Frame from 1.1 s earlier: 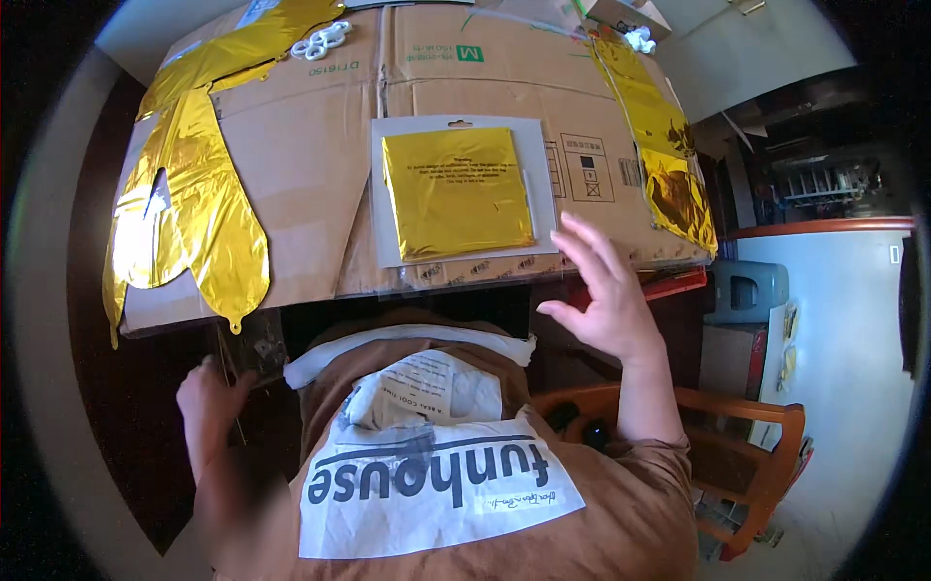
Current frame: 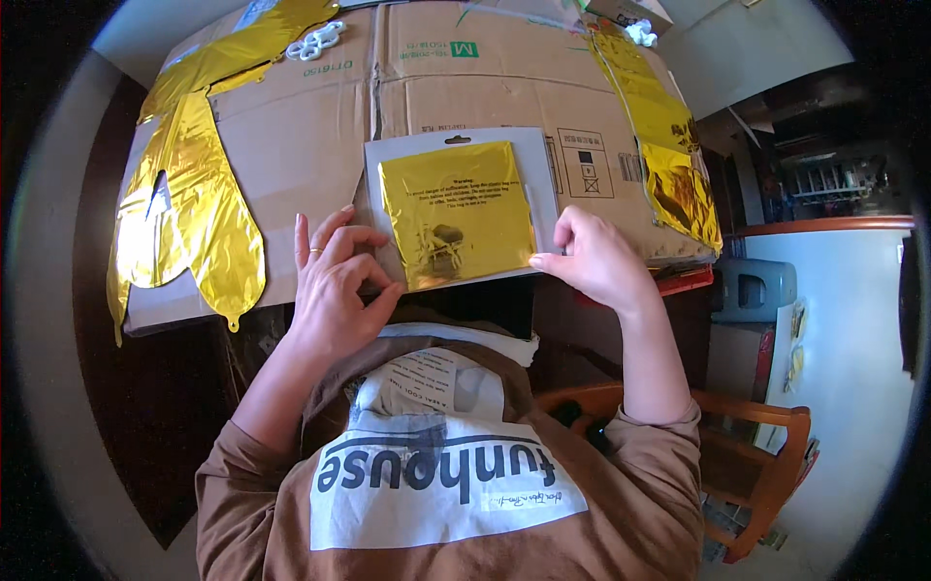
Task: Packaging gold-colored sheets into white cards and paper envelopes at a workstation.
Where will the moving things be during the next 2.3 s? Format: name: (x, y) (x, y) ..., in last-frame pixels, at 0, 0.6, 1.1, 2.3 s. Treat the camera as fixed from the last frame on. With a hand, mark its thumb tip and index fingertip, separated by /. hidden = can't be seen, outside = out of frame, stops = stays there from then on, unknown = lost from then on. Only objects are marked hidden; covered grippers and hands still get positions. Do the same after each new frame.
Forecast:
packaged gold foil sheet with white card: (458, 209) (454, 207) (475, 249) (677, 314)
left hand: (387, 288)/(375, 288) (442, 293)/(466, 232) (432, 324)/(466, 287) (487, 317)/(510, 300)
right hand: (539, 262)/(567, 248) (480, 216)/(514, 154) (557, 189)/(575, 145) (719, 308)/(711, 306)

